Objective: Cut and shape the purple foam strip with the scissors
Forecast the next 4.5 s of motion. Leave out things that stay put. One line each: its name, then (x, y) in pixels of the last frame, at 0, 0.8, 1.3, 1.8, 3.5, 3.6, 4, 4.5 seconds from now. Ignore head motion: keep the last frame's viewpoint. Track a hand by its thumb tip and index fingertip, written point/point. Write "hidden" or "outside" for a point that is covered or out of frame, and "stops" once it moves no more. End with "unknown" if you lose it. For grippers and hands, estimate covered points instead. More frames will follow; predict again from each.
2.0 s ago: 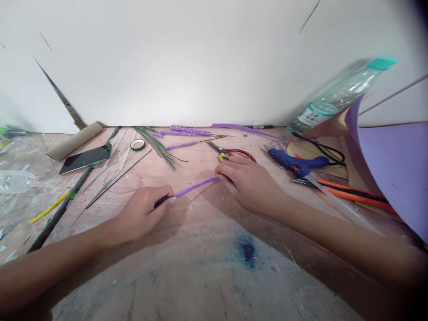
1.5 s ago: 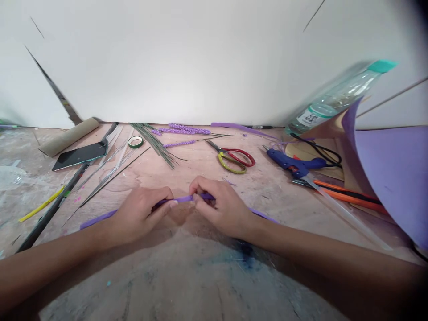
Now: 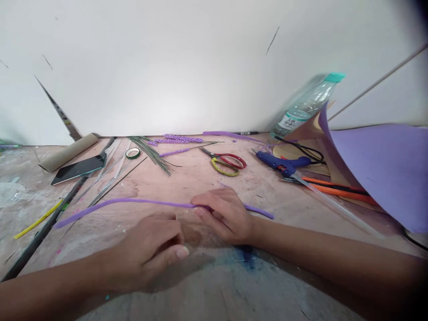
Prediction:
purple foam strip: (167, 204) (160, 206) (166, 211) (175, 212) (158, 241) (157, 243) stops
red and yellow scissors: (221, 160) (221, 160) (221, 160) (217, 156) hidden hidden (200, 227) (200, 232)
left hand: (184, 246)/(173, 257) (157, 197)/(174, 223) (173, 211)/(183, 228) (174, 213)/(185, 230) (179, 241)/(172, 255) (182, 245)/(171, 256) (183, 243)/(173, 256) (181, 247)/(175, 260)
right hand: (195, 208)/(191, 210) (196, 204)/(203, 217) (197, 209)/(203, 219) (217, 160)/(220, 160) unknown

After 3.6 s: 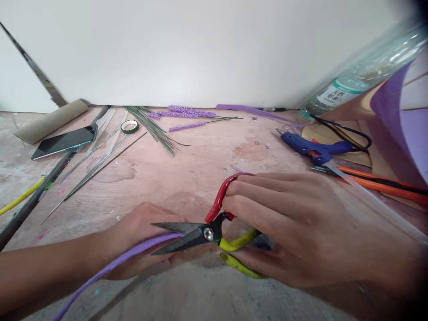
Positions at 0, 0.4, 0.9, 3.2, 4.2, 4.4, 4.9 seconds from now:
purple foam strip: (156, 241) (155, 239) (154, 242) (187, 250) (199, 281) (199, 287) outside
red and yellow scissors: hidden (217, 230) (216, 236) (235, 144) stops
left hand: (189, 245)/(174, 259) (189, 243)/(176, 256) (187, 247)/(178, 261) (169, 179)/(171, 187) (171, 181)/(167, 183) (169, 185)/(151, 201) (189, 243)/(174, 258)

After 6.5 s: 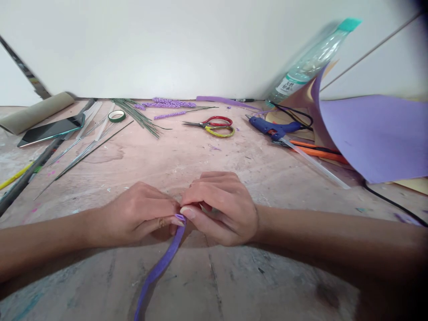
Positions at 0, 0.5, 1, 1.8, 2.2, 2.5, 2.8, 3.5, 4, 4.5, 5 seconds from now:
purple foam strip: (165, 260) (149, 258) (138, 203) (140, 195) (141, 200) (136, 203) (143, 200) (136, 199) (133, 202) stops
red and yellow scissors: (211, 126) (211, 126) (209, 122) (186, 166) (185, 173) (184, 179) (184, 176) (186, 183) (187, 178) (187, 179) (198, 146)
left hand: (181, 217)/(163, 234) (178, 213)/(171, 227) (156, 157)/(159, 177) (151, 165)/(160, 178) (155, 178)/(163, 187) (152, 177)/(155, 191) (158, 177)/(161, 194) (155, 172)/(157, 195) (157, 171)/(158, 193) (161, 168)/(158, 195) (163, 170)/(176, 177)
right hand: (180, 207)/(184, 212) (183, 207)/(187, 217) (216, 125)/(213, 124) (191, 188)/(202, 170) unknown

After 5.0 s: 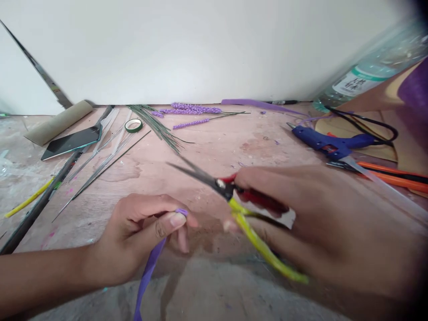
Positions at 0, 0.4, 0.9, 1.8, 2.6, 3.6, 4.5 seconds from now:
purple foam strip: (148, 269) (163, 265) (170, 268) (166, 291) (146, 185) (172, 195) (151, 206)
red and yellow scissors: (227, 170) (230, 149) (247, 129) (259, 140) stops
left hand: (186, 217)/(203, 230) (186, 225)/(211, 218) (180, 215)/(208, 206) (133, 149)/(136, 156) (59, 107)/(68, 114) (225, 293)/(283, 269) (240, 304)/(283, 298)

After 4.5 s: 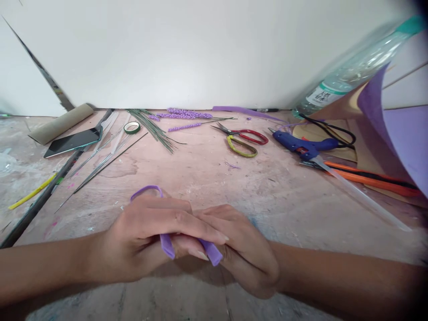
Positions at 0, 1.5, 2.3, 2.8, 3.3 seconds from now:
purple foam strip: (148, 189) (123, 193) (125, 191) (172, 203) (192, 208)
left hand: (210, 248)/(239, 243) (192, 207)/(192, 224) (213, 225)/(208, 234) (301, 280)/(312, 269) outside
right hand: (202, 247)/(197, 259) (192, 216)/(201, 230) (182, 79)/(188, 96) outside/(130, 26) (117, 12)/(124, 33)

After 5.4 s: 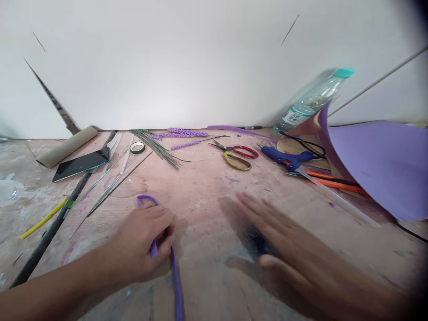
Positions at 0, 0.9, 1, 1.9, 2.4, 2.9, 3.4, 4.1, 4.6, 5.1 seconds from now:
blue hot glue gun: (286, 160) (286, 160) (286, 160) (286, 160) (286, 160) (303, 161) (309, 165) stops
orange utility knife: (333, 183) (333, 183) (350, 191) hidden hidden hidden (380, 201) stops
left hand: (168, 237)/(169, 242) (170, 234)/(169, 244) (171, 234)/(169, 244) (168, 234)/(170, 241) (167, 237)/(169, 243) (169, 235)/(167, 243) (171, 234)/(168, 244) (162, 234)/(160, 245) stops

